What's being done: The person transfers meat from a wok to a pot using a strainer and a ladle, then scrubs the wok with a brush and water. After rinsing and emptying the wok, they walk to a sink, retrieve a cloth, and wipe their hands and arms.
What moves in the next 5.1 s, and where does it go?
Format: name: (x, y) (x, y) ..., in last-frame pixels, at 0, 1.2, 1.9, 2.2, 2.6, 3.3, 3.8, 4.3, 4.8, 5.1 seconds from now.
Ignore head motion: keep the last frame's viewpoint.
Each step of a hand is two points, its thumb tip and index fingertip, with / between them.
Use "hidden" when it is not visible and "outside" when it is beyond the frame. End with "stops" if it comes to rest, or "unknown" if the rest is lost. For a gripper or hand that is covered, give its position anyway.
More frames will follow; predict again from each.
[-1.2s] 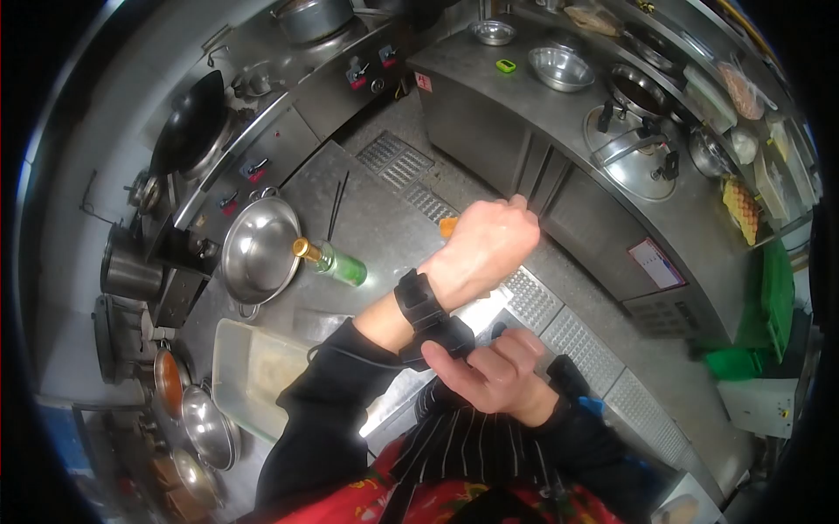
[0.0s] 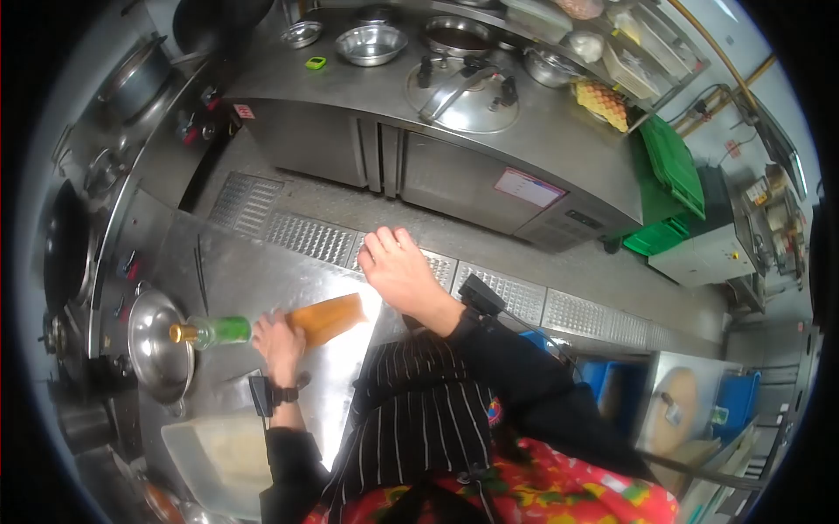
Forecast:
orange cloth: (325, 320) (325, 320) (325, 320) (325, 320) (318, 322) (322, 324) (332, 300) (339, 286) (328, 282) (325, 272)
left hand: (290, 327)/(277, 315) (434, 297)/(457, 291) (427, 298)/(449, 298) (317, 329)/(310, 321) (280, 328)/(269, 327) (270, 317)/(264, 316) (256, 307)/(257, 295) (254, 299)/(255, 284) (252, 296)/(254, 280) (252, 301)/(242, 277)
right hand: (374, 267)/(375, 256) (378, 195)/(380, 197) (374, 223)/(378, 217) (460, 261)/(461, 261) (443, 291)/(443, 291) (379, 305)/(375, 304) (401, 288)/(402, 280) (410, 252)/(407, 243) (410, 244)/(405, 231) (411, 246)/(402, 236)

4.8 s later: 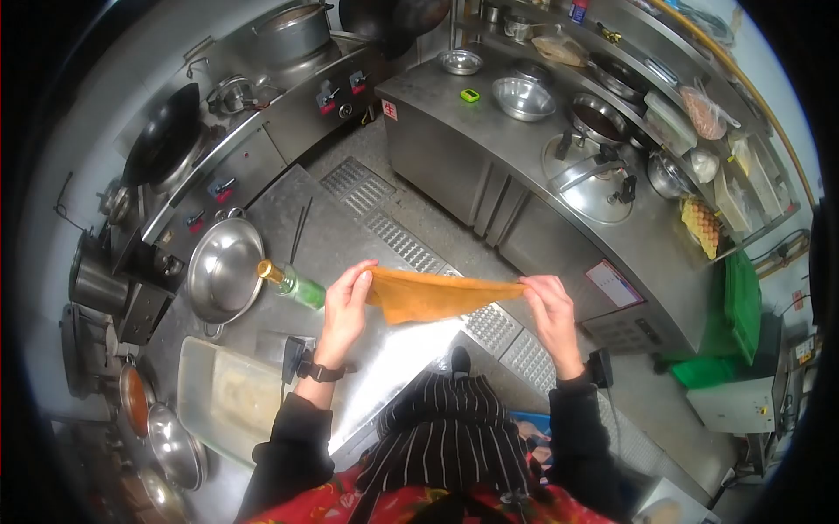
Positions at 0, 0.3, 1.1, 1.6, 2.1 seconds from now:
left hand: (369, 273)/(375, 262) (367, 278)/(367, 254) (369, 293)/(373, 244) (372, 292)/(361, 246) (368, 301)/(371, 286)
right hand: (525, 292)/(524, 280) (524, 294)/(519, 283) (512, 287)/(511, 279) (512, 292)/(507, 276) (515, 297)/(512, 285)

